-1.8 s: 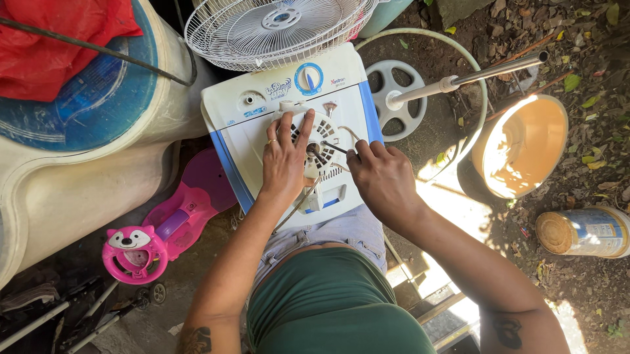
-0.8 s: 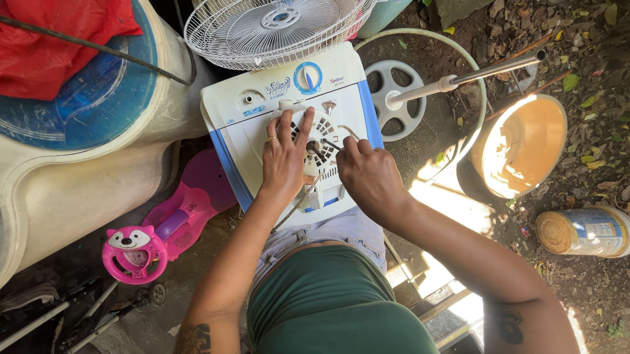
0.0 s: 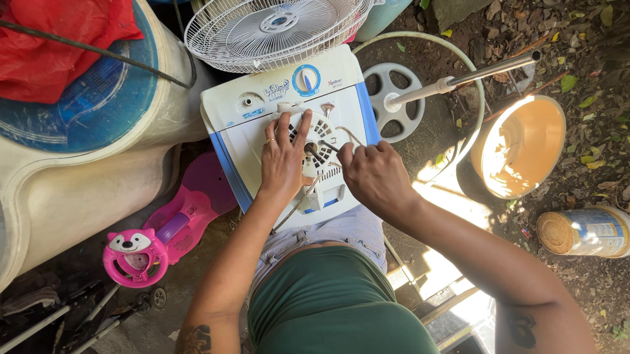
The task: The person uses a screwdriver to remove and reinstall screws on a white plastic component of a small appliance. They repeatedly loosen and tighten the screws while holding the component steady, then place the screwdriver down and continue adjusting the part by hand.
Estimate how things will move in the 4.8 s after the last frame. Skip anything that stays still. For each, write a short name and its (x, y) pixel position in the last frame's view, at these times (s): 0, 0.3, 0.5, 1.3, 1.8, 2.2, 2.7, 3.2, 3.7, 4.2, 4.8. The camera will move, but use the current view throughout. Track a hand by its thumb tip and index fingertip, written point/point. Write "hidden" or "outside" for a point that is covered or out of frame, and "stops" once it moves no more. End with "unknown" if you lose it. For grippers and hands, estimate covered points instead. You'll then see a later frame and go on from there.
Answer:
right hand: (355, 163)/(358, 160) (356, 165)/(345, 144) (353, 173)/(350, 160) (351, 174)/(339, 156) (342, 163)/(352, 136) (345, 175)/(349, 163) (348, 170)/(340, 156) (346, 166)/(362, 165) (362, 167)/(355, 155) (356, 165)/(343, 144) (339, 173)/(353, 139)

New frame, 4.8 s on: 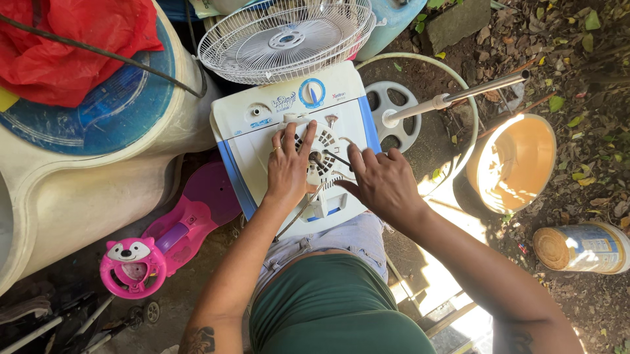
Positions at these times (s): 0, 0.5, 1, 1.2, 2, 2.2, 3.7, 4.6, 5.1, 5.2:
white fan motor housing: (312, 154) (312, 154) (312, 153) (312, 154) (313, 152) (314, 153) (310, 159) (307, 171) (294, 192) (296, 191)
black screwdriver: (348, 164) (344, 157) (343, 156) (335, 154) (334, 154) (336, 153) (397, 137) (344, 118) (337, 116) (347, 114)
left hand: (313, 190)/(311, 120) (313, 191)/(311, 120) (314, 189)/(311, 119) (315, 188)/(312, 120) (316, 186)/(312, 118) (316, 187)/(313, 119) (313, 191)/(308, 131) (315, 207)/(306, 157) (315, 224)/(286, 192) (319, 223)/(288, 188)
right hand: (343, 181)/(356, 149) (349, 160)/(355, 147) (360, 172)/(351, 156) (353, 174)/(347, 159) (353, 174)/(346, 160) (355, 166)/(346, 152) (402, 152)/(400, 129) (320, 127)/(324, 130) (320, 113)/(315, 115) (329, 109)/(322, 116)

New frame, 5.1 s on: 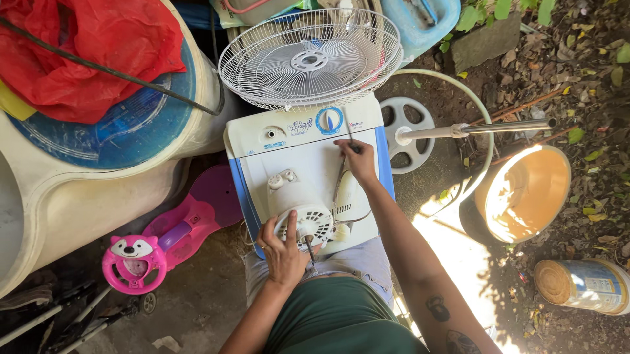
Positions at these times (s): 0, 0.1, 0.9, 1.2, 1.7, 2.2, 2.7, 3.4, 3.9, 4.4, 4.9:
white fan motor housing: (300, 211) (302, 211) (320, 189) (316, 194) (328, 171) (321, 176) (319, 185) stops
black screwdriver: (351, 139) (362, 137) (372, 165) (365, 172) (371, 165) (370, 171) (375, 167) (460, 122) (468, 86) (424, 8) (367, 13)
left hand: (318, 244)/(293, 213) (322, 243)/(296, 210) (328, 229)/(318, 179) (324, 228)/(312, 184) (336, 207)/(321, 145) (329, 216)/(307, 159) (338, 217)/(305, 183) (423, 158)/(427, 135) (436, 124)/(437, 105) outside outside
right hand: (335, 135)/(330, 135) (344, 131)/(336, 136) (350, 162)/(339, 164) (343, 170)/(333, 171) (355, 159)/(352, 146) (350, 168)/(347, 155) (356, 161)/(352, 150) (438, 121)/(426, 114) (448, 85)/(433, 84) outside/(391, 4) (354, 11)/outside

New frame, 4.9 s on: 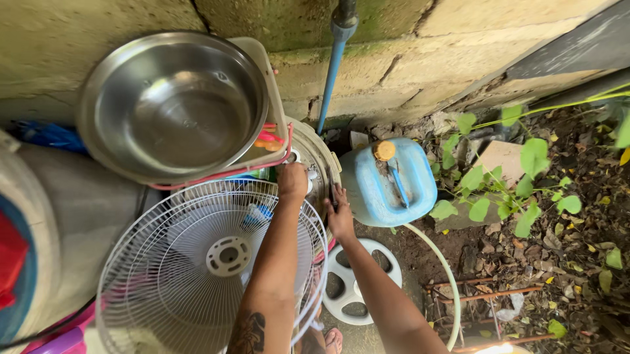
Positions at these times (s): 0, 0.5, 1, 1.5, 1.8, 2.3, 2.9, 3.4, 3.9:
black screwdriver: (333, 190) (330, 195) (373, 190) (438, 296) outside outside outside outside (254, 350)
left hand: (310, 161)/(312, 160) (315, 160)/(314, 162) (346, 164)/(346, 162) (398, 292)/(403, 285) (379, 347)/(383, 338) outside outside outside outside
right hand: (318, 186)/(330, 169) (317, 192)/(328, 171) (354, 179)/(347, 172) (394, 295)/(391, 281) outside outside outside outside/(230, 348) (227, 352)/(240, 332)

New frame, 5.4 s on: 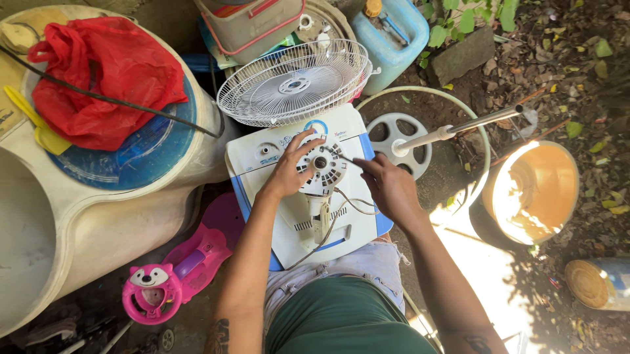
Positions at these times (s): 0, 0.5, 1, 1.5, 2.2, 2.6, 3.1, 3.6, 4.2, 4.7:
black screwdriver: (355, 162) (348, 164) (347, 158) (347, 155) (344, 157) (347, 155) stops
left hand: (313, 171)/(324, 142) (323, 204)/(328, 139) (329, 205)/(331, 140) (332, 204)/(332, 140) stops
right hand: (364, 176)/(357, 162) (367, 176)/(351, 165) (366, 170)/(350, 160) (366, 168)/(353, 156) (365, 169)/(352, 160) (365, 168)/(353, 158) (366, 166)/(354, 156) (364, 166)/(355, 154) (362, 168)/(354, 156) (362, 161)/(353, 154)

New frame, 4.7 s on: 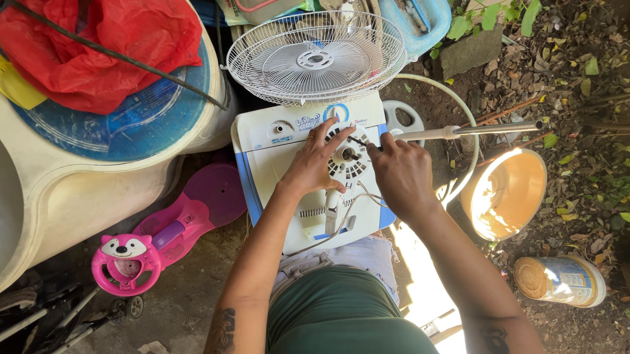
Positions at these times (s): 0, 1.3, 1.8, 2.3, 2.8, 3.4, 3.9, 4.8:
right hand: (382, 158)/(372, 148) (383, 151)/(376, 150) (382, 150)/(379, 151) (386, 151)/(376, 149) (386, 151)/(380, 152) (389, 149)/(384, 152) (391, 156)/(390, 160) (388, 146)/(386, 151)

